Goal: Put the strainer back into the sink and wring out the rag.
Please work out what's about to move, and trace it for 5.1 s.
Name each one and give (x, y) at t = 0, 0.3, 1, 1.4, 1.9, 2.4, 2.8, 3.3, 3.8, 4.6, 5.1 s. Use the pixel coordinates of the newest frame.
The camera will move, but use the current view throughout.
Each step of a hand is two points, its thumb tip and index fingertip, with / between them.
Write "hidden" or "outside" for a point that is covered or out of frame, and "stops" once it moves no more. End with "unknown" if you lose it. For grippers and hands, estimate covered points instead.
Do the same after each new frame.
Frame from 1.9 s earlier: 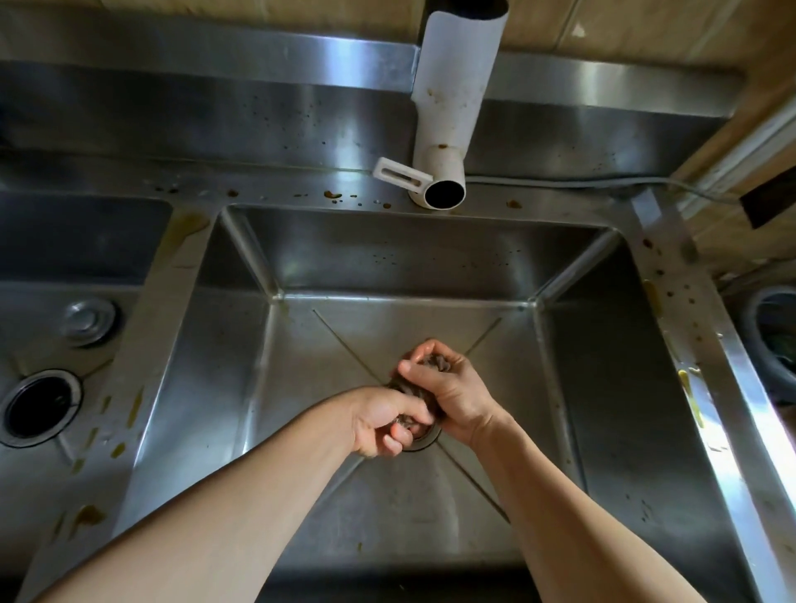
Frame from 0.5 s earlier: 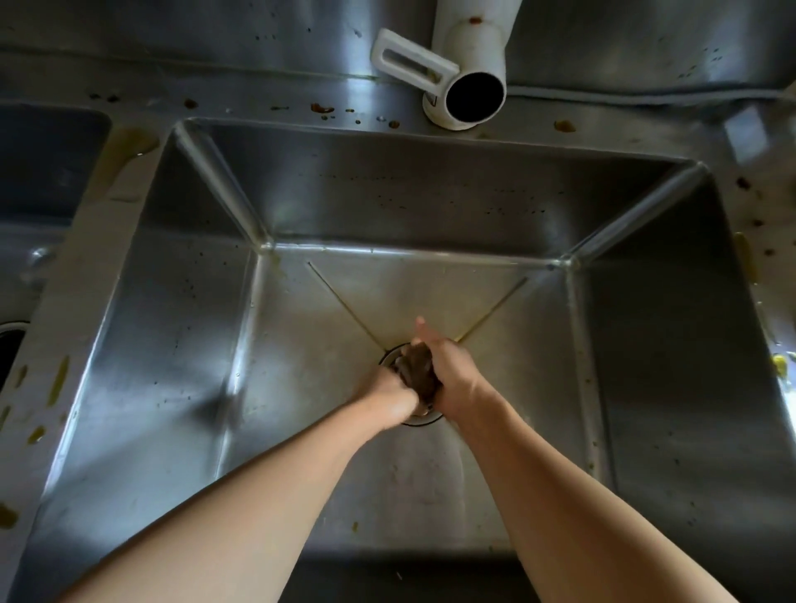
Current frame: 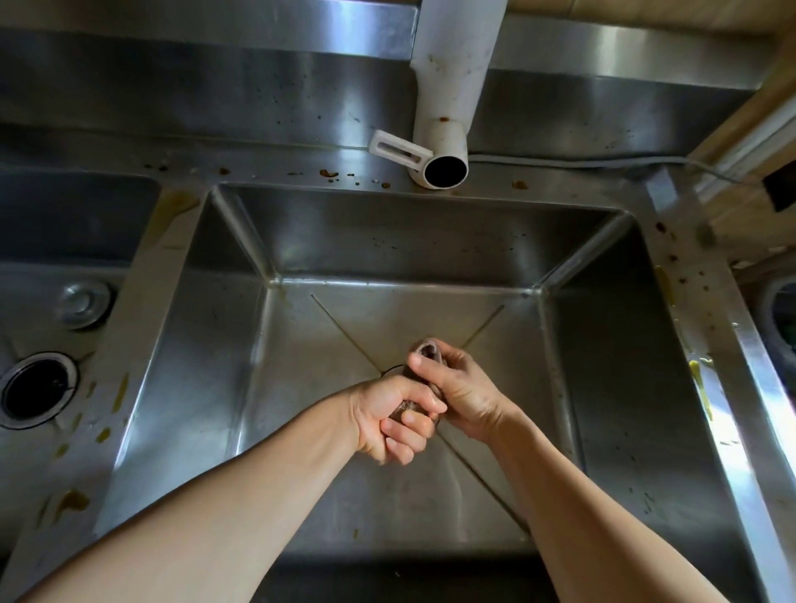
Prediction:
grey-brown rag: (417, 385) (423, 382) (407, 390) (407, 391) (407, 393) (385, 376) (412, 377) (430, 394) (385, 348) (331, 418) (410, 370)
left hand: (453, 418)/(424, 415) (439, 422)/(434, 419) (400, 404)/(391, 399) (395, 406)/(390, 395) (389, 405)/(386, 393) (369, 410)/(361, 401) (392, 421)/(388, 365) (415, 421)/(410, 361) (305, 304)/(319, 314) (297, 200)/(363, 223) (211, 274)/(254, 177)
right hand: (396, 361)/(409, 366) (403, 348)/(423, 371) (411, 365)/(407, 380) (413, 369)/(411, 379) (418, 373)/(415, 383) (419, 381)/(408, 387) (423, 372)/(426, 358) (436, 382)/(444, 379) (516, 406)/(489, 400) (369, 402)/(397, 393) (620, 256)/(578, 275)

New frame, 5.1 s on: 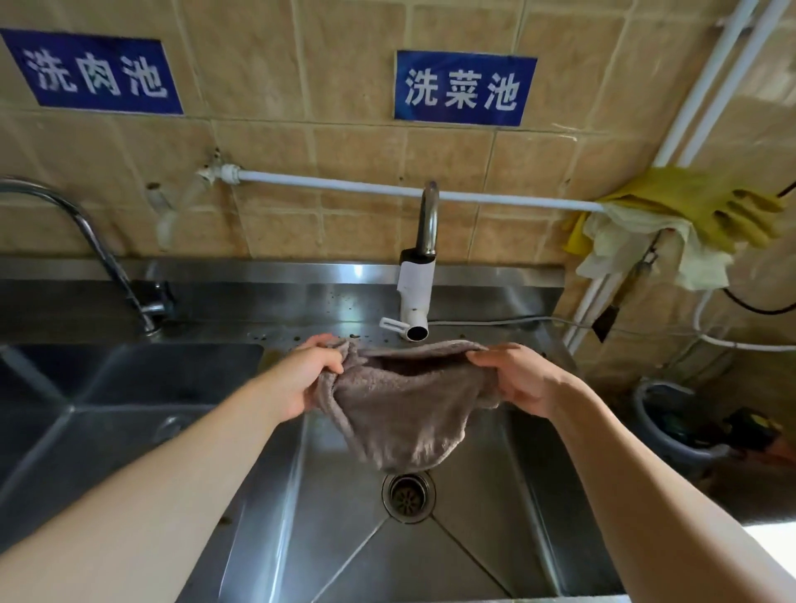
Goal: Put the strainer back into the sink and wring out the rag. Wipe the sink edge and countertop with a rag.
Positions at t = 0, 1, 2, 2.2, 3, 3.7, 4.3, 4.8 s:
grey-brown rag: (404, 404) (445, 348) (433, 378) (432, 379) (514, 371) (452, 327) (511, 330) (466, 332)
left hand: (337, 372)/(350, 341) (370, 327)/(350, 297) (417, 323)/(424, 336) (434, 319)/(443, 352) (509, 350)/(518, 350) (432, 326)/(439, 313) (448, 350)/(449, 331) (437, 354)/(442, 333)
right hand: (465, 358)/(460, 367) (535, 309)/(525, 295) (462, 343)/(446, 339) (458, 380)/(427, 343) (517, 349)/(481, 354) (442, 338)/(436, 326) (494, 342)/(497, 320) (451, 350)/(448, 330)

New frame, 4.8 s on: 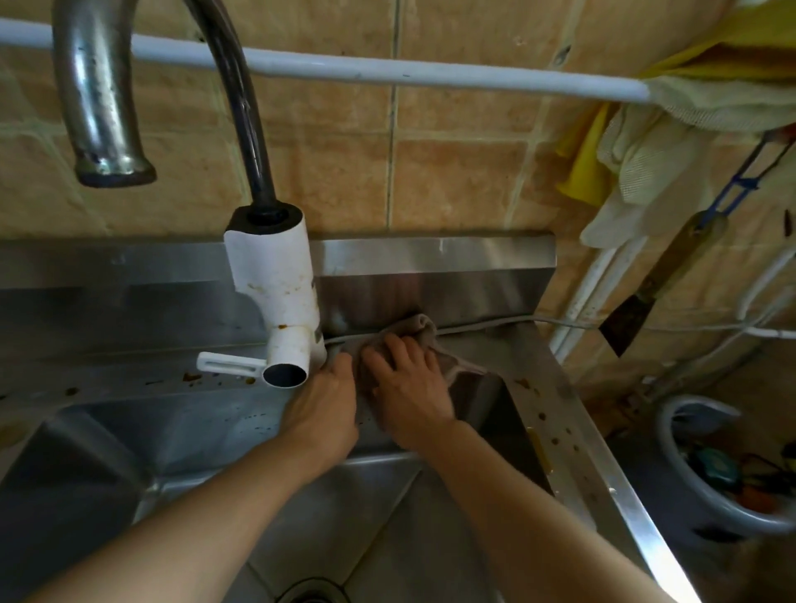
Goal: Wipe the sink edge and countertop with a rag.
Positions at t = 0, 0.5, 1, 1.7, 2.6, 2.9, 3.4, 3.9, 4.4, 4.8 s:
grey-brown rag: (398, 354) (494, 350) (460, 265) (494, 273) (412, 319) (386, 326) (372, 328) (493, 323) (382, 366) (393, 361)
left hand: (341, 406)/(350, 364) (356, 415)/(363, 379) (351, 399)/(361, 358) (347, 409)/(364, 374) (335, 425)/(366, 355) (323, 436)/(353, 363) (313, 449)/(338, 367) (341, 424)/(366, 361) (317, 460)/(336, 377) (331, 448)/(344, 366)
right hand: (372, 389)/(367, 352) (491, 355)/(478, 338) (426, 287)/(425, 260) (467, 283)/(475, 266) (398, 343)/(403, 318) (375, 348)/(384, 344) (359, 367)/(356, 345) (478, 339)/(478, 317) (369, 379)/(363, 342) (372, 384)/(371, 339)

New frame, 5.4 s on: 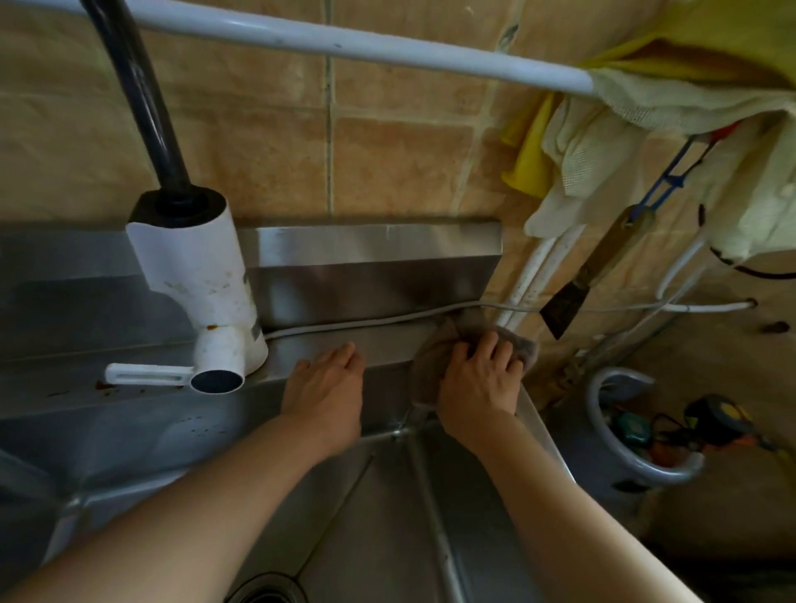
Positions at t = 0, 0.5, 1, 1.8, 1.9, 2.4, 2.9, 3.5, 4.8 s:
grey-brown rag: (466, 354) (464, 351) (545, 535) outside outside outside outside outside outside
left hand: (347, 404)/(362, 336) (353, 409)/(361, 340) (451, 419)/(480, 364) (479, 474)/(515, 419) (505, 550)/(556, 493) (495, 592)/(567, 533) outside outside unknown
right hand: (435, 384)/(465, 336) (432, 378)/(454, 312) outside/(525, 515) outside outside outside/(601, 577) outside outside outside

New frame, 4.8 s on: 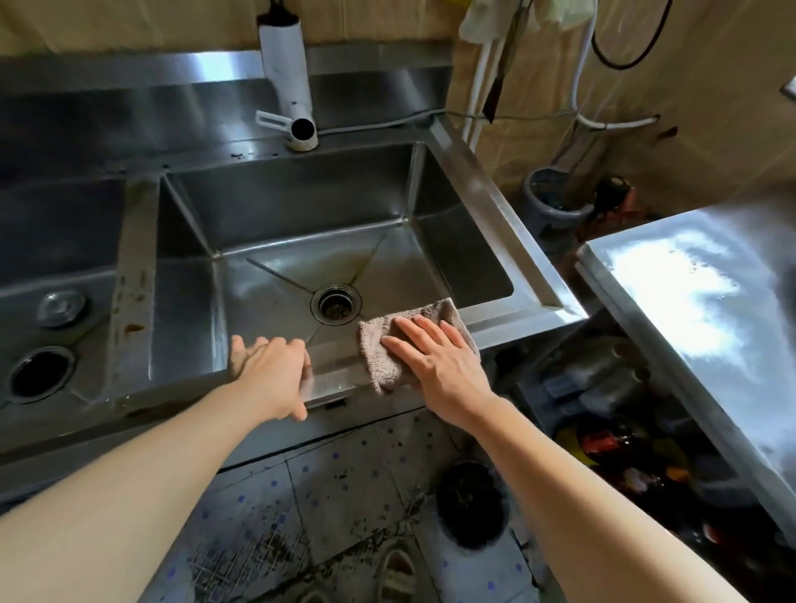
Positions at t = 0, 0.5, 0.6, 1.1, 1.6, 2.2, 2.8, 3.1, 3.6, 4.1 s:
grey-brown rag: (410, 344) (530, 313) (531, 311) (368, 356) (256, 390) (309, 375) (49, 447) (97, 389) (138, 246) (136, 230)
left hand: (309, 410)/(306, 364) (294, 397)/(296, 369) (294, 397)/(296, 369) (243, 434)/(222, 338) (143, 456)/(166, 383) (113, 483)/(102, 371) outside/(0, 439) (23, 417)/(27, 392) (100, 303)/(75, 277) (134, 279)/(89, 256)
right hand: (406, 372)/(385, 334) (520, 339)/(513, 294) (524, 340)/(516, 297) (365, 398)/(337, 351) (227, 451)/(217, 374) (282, 413)/(274, 361) outside/(50, 408) (38, 404)/(86, 352) (112, 248)/(112, 220) (121, 229)/(125, 198)

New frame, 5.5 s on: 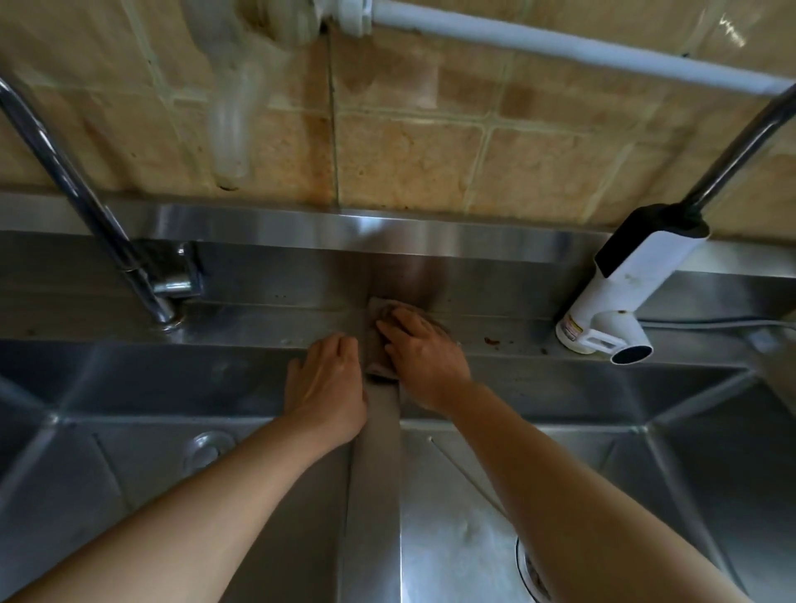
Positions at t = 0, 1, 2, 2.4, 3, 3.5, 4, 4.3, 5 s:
grey-brown rag: (398, 336) (534, 335) (661, 391) (717, 288) (686, 314) (649, 289) (657, 268) (634, 310) (614, 333)
left hand: (368, 378)/(356, 331) (388, 376)/(392, 339) (444, 389)/(453, 328) (547, 399)/(541, 324) (548, 373)/(539, 318) (527, 375)/(520, 313) (523, 371)/(519, 313) (514, 373)/(509, 318) (503, 383)/(500, 334)
right hand: (386, 340)/(378, 314) (523, 363)/(519, 322) (679, 417)/(665, 362) (730, 310)/(731, 280) (671, 331)/(654, 316) (636, 310)/(638, 282) (649, 277)/(656, 261) (637, 305)/(629, 300) (603, 304)/(614, 299)

